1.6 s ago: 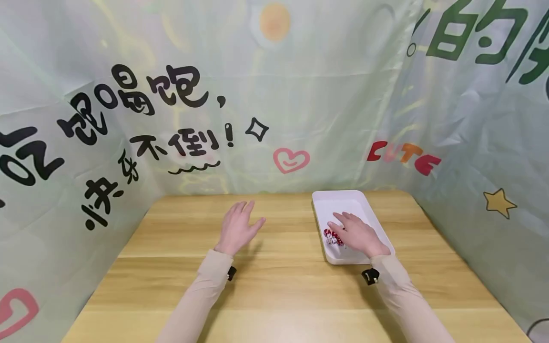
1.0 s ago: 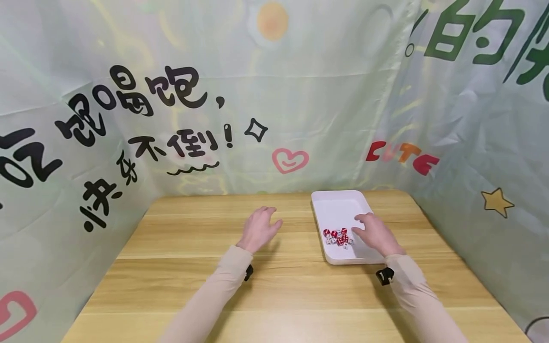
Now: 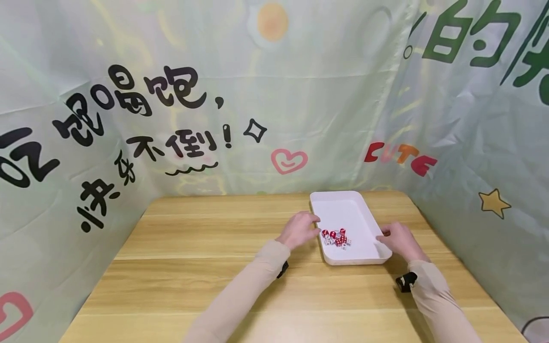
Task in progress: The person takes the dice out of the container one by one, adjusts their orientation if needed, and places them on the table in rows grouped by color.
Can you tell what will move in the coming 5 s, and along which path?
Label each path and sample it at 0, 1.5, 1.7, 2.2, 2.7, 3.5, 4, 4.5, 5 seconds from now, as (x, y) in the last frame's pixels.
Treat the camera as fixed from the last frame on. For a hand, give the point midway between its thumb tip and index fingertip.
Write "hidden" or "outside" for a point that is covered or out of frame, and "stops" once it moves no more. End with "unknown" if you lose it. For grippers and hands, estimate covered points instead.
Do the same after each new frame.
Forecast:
red die with white pips: (325, 233) hidden hidden hidden (312, 222) (298, 222) stops
left hand: (325, 227) (332, 235) (332, 234) (334, 230) (319, 227) (303, 227) stops

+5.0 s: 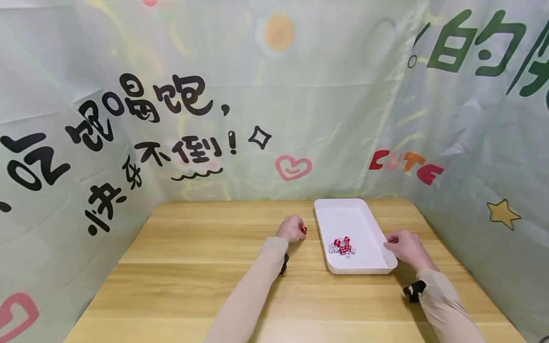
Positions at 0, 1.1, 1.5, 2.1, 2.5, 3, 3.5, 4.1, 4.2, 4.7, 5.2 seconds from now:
red die with white pips: (337, 243) (337, 243) (337, 243) (336, 242) (336, 241) (336, 241) (336, 237) (333, 230) (331, 229) (317, 224) (295, 220)
left hand: (309, 236) (330, 231) (338, 238) (342, 244) (341, 245) (342, 245) (341, 242) (341, 235) (340, 234) (327, 230) (304, 225)

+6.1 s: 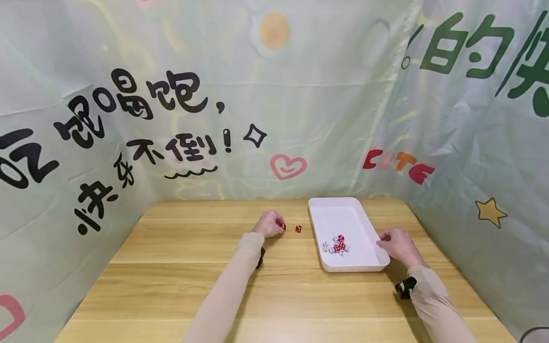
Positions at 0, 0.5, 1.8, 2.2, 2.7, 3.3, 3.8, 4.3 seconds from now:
left hand: (289, 231) (289, 232) (309, 223) (320, 230) (335, 239) (343, 250) (342, 254) (346, 252)

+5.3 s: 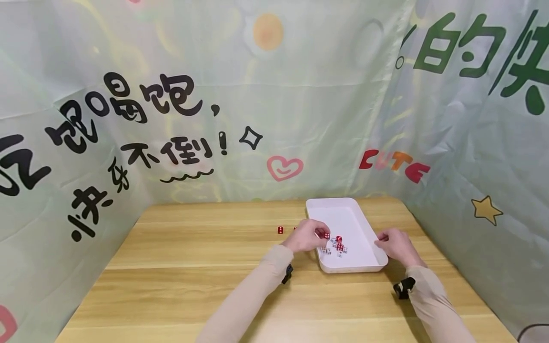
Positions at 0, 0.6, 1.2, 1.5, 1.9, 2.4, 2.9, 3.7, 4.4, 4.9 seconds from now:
red die with white pips: (326, 235) (312, 230) (293, 224) (283, 220) (270, 218) (263, 224) (262, 228) (266, 229) (267, 230) hidden
left hand: (333, 240) (319, 234) (302, 229) (292, 223) (278, 222) (270, 229) (268, 233) (271, 234) (272, 232) (278, 228)

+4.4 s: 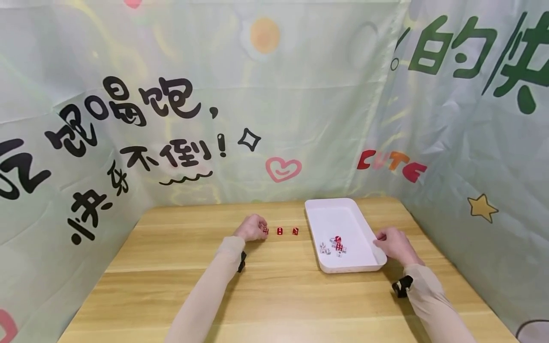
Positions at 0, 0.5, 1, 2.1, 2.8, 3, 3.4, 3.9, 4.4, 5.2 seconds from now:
red die with white pips: (339, 247) (339, 247) (339, 247) (339, 247) (339, 247) (339, 247) (339, 246) (337, 242) (329, 235) (296, 226)
left hand: (271, 233) (277, 229) (299, 231) (333, 239) (344, 247) (345, 248) (346, 250) (343, 246) (336, 240) (304, 230)

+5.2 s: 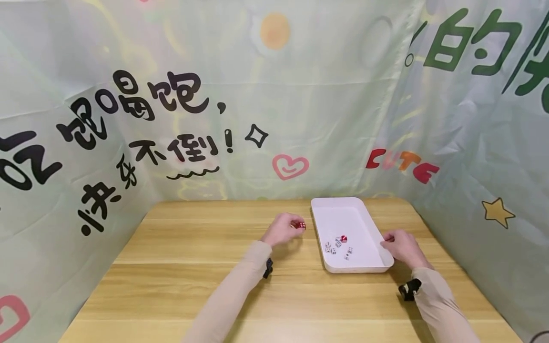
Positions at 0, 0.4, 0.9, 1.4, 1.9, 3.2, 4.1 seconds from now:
red die with white pips: (302, 225) (280, 220) (266, 219) (258, 227) (256, 227) hidden (257, 227)
left hand: (309, 229) (287, 223) (272, 224) (263, 231) (261, 232) (268, 225) (306, 224)

